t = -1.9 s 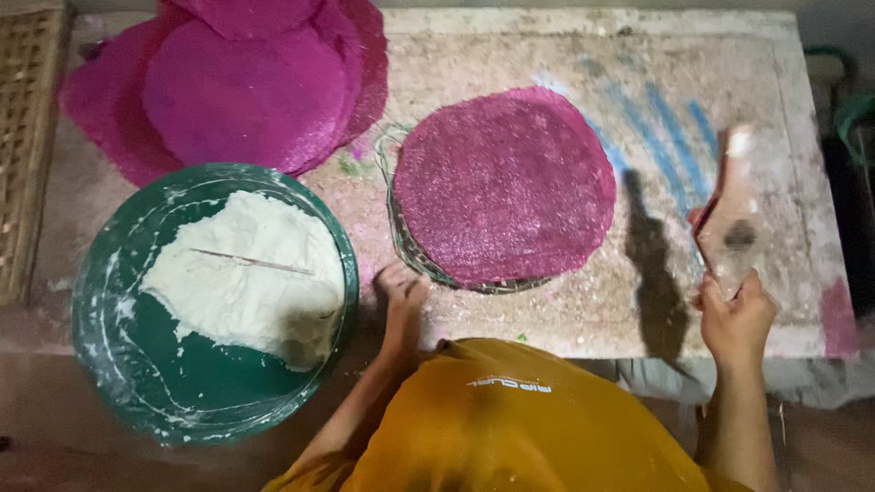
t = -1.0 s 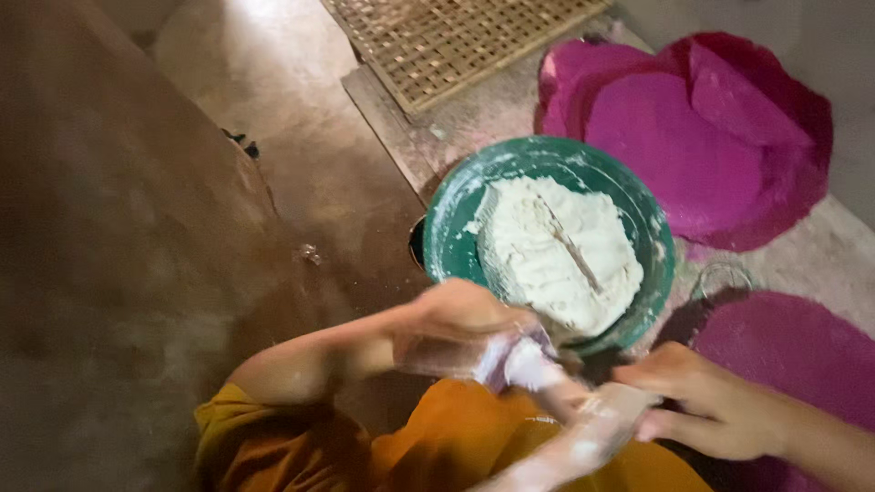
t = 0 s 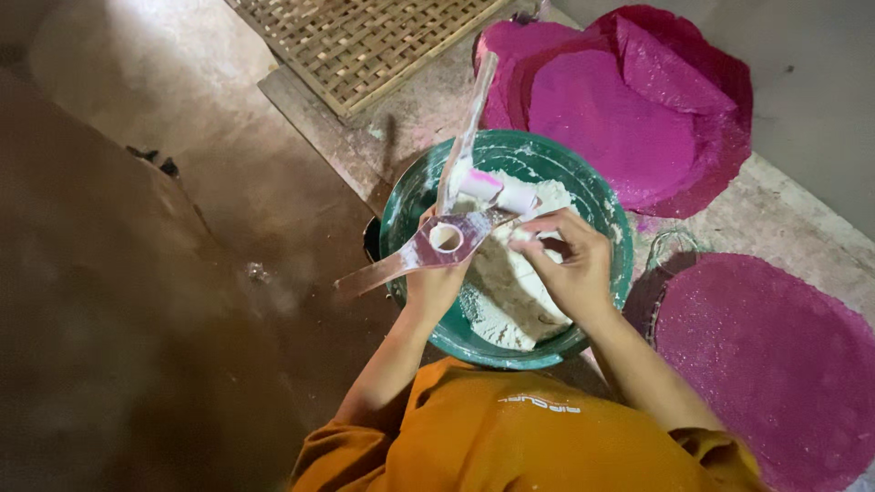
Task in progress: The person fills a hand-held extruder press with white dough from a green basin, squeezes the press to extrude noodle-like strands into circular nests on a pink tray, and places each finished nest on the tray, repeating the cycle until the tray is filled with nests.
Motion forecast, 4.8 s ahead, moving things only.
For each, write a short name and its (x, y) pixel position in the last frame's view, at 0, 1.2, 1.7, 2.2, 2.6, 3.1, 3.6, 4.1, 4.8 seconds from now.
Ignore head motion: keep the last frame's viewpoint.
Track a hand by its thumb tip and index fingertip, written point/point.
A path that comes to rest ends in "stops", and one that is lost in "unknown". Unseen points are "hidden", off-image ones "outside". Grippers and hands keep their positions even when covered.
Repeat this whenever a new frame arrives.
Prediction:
wooden hand-held dough extruder press: (448, 219) (392, 242) (393, 235) (480, 237) (462, 223) (447, 200) (480, 229) (450, 240) (466, 234)
flat wooden spatula: (526, 238) hidden (466, 274) (536, 244) (537, 254) (531, 254) (540, 250) (504, 261) (477, 253)
left hand: (478, 235)/(455, 204) (420, 248)/(391, 227) (421, 243)/(395, 221) (487, 259)/(473, 211) (481, 252)/(469, 213) (468, 227)/(453, 179) (481, 238)/(464, 180) (465, 267)/(466, 226) (473, 258)/(478, 215)
right hand: (514, 240)/(520, 219) (492, 211)/(497, 199) (487, 294)/(487, 289) (564, 251)/(569, 242) (582, 281)/(577, 266) (558, 280)/(542, 253) (557, 259)/(551, 246) (581, 277)/(566, 264) (512, 277)/(512, 267)

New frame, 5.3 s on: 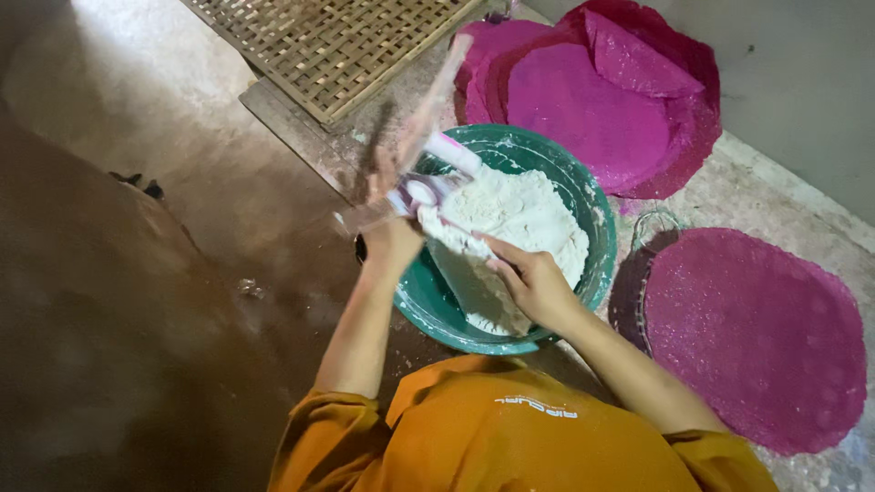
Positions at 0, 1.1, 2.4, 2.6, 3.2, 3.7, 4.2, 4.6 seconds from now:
wooden hand-held dough extruder press: (416, 182) (753, 366) (736, 347) (723, 336) (729, 338) (747, 332) (718, 293) (708, 285)
flat wooden spatula: (468, 239) (510, 235) stops
left hand: (422, 204)/(390, 153) (737, 401)/(774, 373) (660, 239)/(676, 246) (648, 227)/(667, 235) (671, 274)/(681, 299) (622, 327)/(631, 286) (628, 190)/(657, 205) (622, 199)/(638, 212)
right hand: (494, 268)/(482, 238) (822, 456)/outside (779, 390)/(767, 448) (766, 382)/(742, 435) (787, 383)/(756, 408) (794, 377)/(759, 391) (755, 327)/(738, 372) (745, 318)/(745, 361)

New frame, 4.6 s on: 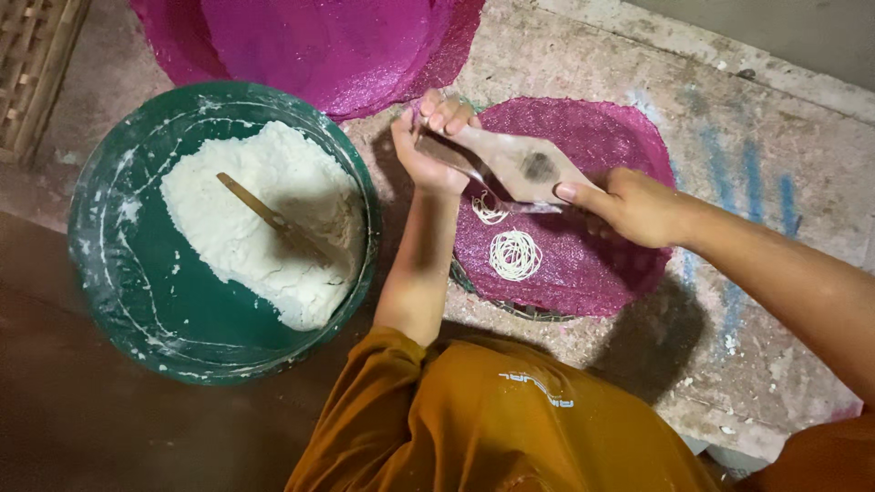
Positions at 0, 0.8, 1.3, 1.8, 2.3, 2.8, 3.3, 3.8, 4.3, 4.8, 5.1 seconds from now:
wooden hand-held dough extruder press: (522, 168) (519, 150) (550, 120) (529, 110) (522, 100) (539, 90) (558, 68) (588, 99) (585, 90) (599, 85) (607, 78)
left hand: (405, 106)/(425, 116) (442, 94)/(466, 95) (454, 171)/(451, 145) (406, 24)/(435, 48) (405, 20)/(434, 46) (433, 23)/(476, 27) (463, 93)/(470, 92) (490, 3)/(516, 32) (483, 5)/(514, 33) (498, 12)/(547, 15) (533, 59)/(559, 99)
right hand: (562, 191)/(585, 225) (563, 170)/(568, 194) (588, 147)/(587, 174) (566, 129)/(581, 164) (559, 120)/(570, 148) (580, 109)/(599, 141) (594, 98)/(600, 129) (627, 115)/(634, 153) (620, 109)/(633, 130) (638, 106)/(650, 125) (645, 106)/(652, 129)

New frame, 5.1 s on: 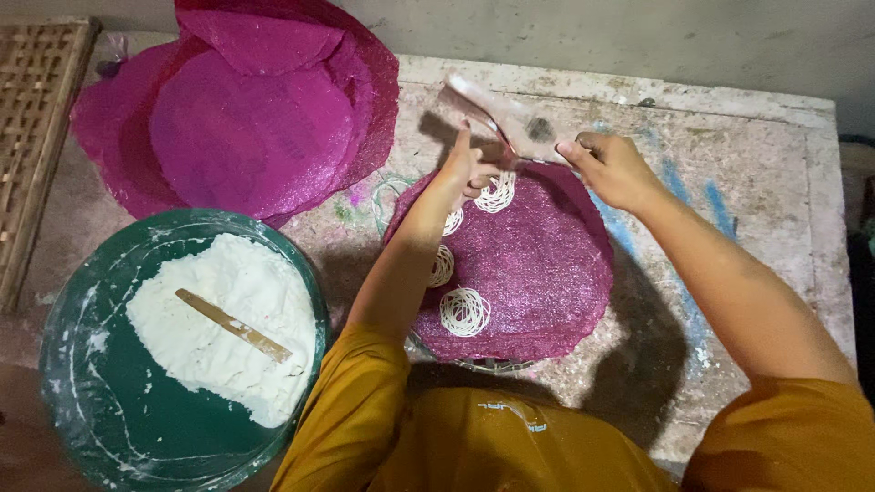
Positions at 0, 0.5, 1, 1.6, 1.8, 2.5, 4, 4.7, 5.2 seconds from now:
wooden hand-held dough extruder press: (526, 130) (537, 125) outside (263, 365) (231, 329) (184, 339) (154, 377) (221, 331) (150, 320)
flat wooden spatula: (234, 325) (234, 325) (234, 325) (234, 325) (232, 326) (226, 327) (364, 346) (248, 346) (284, 306)
left hand: (462, 123)/(498, 150) (481, 185)/(478, 136) (373, 491)/(380, 459) (268, 409)/(285, 398) (284, 342)/(287, 329) (217, 331)/(157, 317) (191, 365)/(125, 364) (254, 339)/(234, 312) (206, 313)/(155, 294)
right hand: (564, 148)/(580, 164) (560, 175)/(578, 165) (431, 482)/(449, 425) (313, 272)/(268, 276) (259, 295)/(192, 273) (226, 346)/(169, 351) (371, 347)/(369, 340) (285, 346)/(273, 336) (313, 314)/(288, 301)

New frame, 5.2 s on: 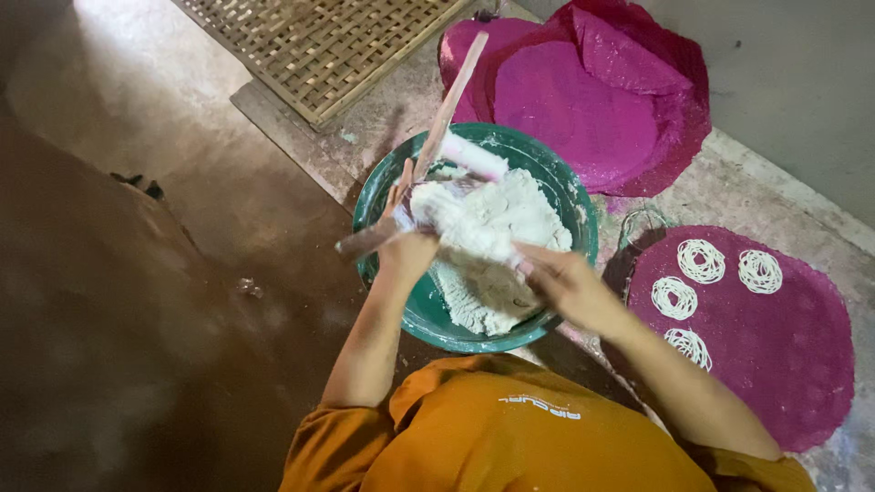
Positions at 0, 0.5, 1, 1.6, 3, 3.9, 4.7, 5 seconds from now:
wooden hand-held dough extruder press: (421, 194) (443, 204) (436, 231) (438, 223) (421, 192) (642, 324) (737, 396) outside
flat wooden spatula: (492, 250) (521, 236) (495, 244) (458, 217) (489, 212) hidden (458, 289) (458, 289)
round woven tray with pink mesh liner: (741, 338) (741, 338) (741, 338) (741, 338) (741, 338) (741, 338) (741, 338) (684, 319)
left hand: (456, 216)/(439, 179) (456, 216)/(427, 167) (453, 261)/(453, 227) (458, 242)/(451, 204) (440, 212)/(420, 164) (597, 351)/(613, 307) (661, 365)/(687, 306) (571, 279)/(581, 274)
right hand: (528, 270)/(509, 248) (545, 245)/(537, 240) (556, 257)/(547, 248) (498, 229)/(491, 214) (508, 234)/(495, 203) (758, 339)/(804, 239) outside/(715, 433) outside

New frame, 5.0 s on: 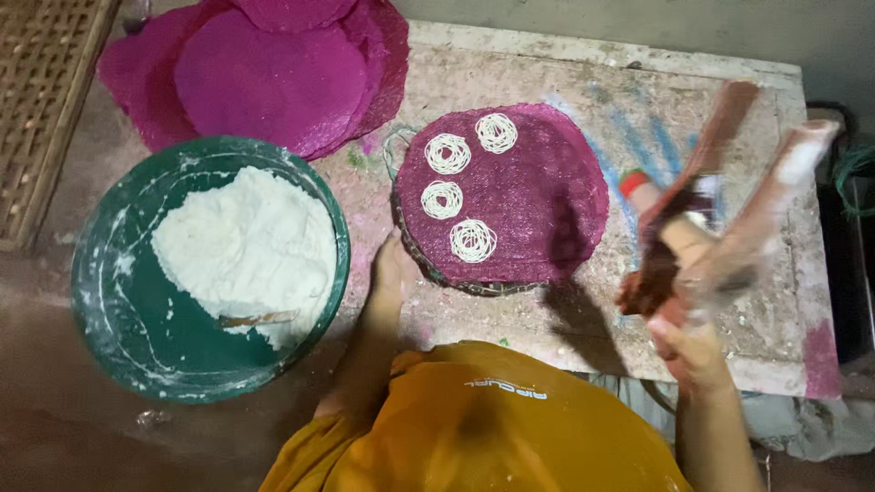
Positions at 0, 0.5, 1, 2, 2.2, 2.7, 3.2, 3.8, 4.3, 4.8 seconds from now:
wooden hand-held dough extruder press: (704, 239) (760, 296) (573, 243) (568, 214) (573, 221) (576, 210) (598, 206) (546, 171) (553, 167) (562, 152)
round woven tray with pink mesh liner: (500, 198) (537, 195) (549, 182) stops
left hand: (399, 224)/(411, 212) (450, 180)/(465, 181) (469, 123)/(540, 113) (495, 125)/(501, 134) (495, 136)/(503, 145) (523, 170)/(550, 191) (509, 247)/(498, 223) (462, 99)/(480, 113) (467, 96)/(486, 109) (504, 117)/(525, 141)
right hand: (648, 323)/(646, 273) (688, 358)/(694, 312) (630, 298)/(586, 301) (602, 253)/(611, 302) (609, 258)/(617, 307) (613, 241)/(612, 273) (642, 244)/(617, 276) (581, 194)/(593, 240) (587, 186)/(602, 233) (595, 172)/(603, 205)

